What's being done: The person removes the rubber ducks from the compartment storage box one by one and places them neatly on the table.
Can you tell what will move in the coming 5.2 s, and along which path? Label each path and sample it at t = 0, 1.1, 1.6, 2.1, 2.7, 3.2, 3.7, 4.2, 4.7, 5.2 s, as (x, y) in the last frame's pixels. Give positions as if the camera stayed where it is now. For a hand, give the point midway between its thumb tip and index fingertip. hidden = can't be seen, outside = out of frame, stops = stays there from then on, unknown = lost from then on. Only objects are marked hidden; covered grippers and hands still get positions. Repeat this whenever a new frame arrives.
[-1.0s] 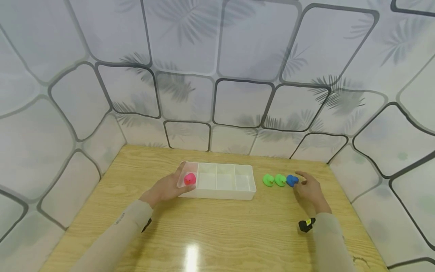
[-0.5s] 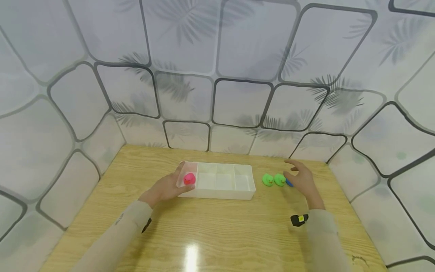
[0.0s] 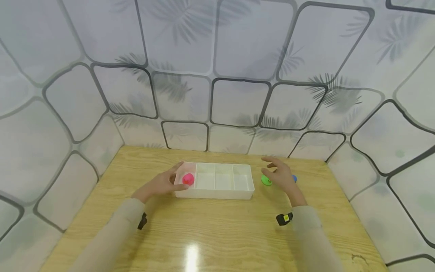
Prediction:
pink rubber duck: (188, 180) (188, 180) (188, 180) (188, 180) (188, 180) (187, 179) (187, 179) (187, 176) (190, 171) (199, 170)
right hand: (262, 163) (205, 167) (194, 172) (188, 176) (186, 177) (187, 180) (187, 182) (185, 178) (188, 172) (196, 171)

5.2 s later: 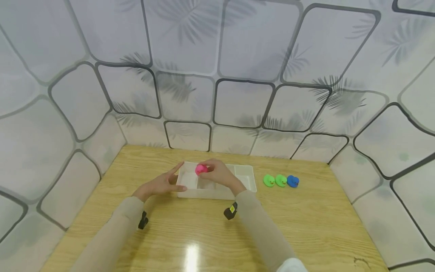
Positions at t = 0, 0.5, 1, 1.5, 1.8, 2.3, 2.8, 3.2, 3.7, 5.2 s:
pink rubber duck: (201, 170) (210, 167) (226, 166) (240, 165) (248, 166) (263, 167) (275, 168) (287, 171) (298, 173) (306, 182)
right hand: (199, 171) (208, 167) (224, 166) (239, 165) (247, 165) (262, 166) (275, 167) (287, 169) (298, 172) (306, 181)

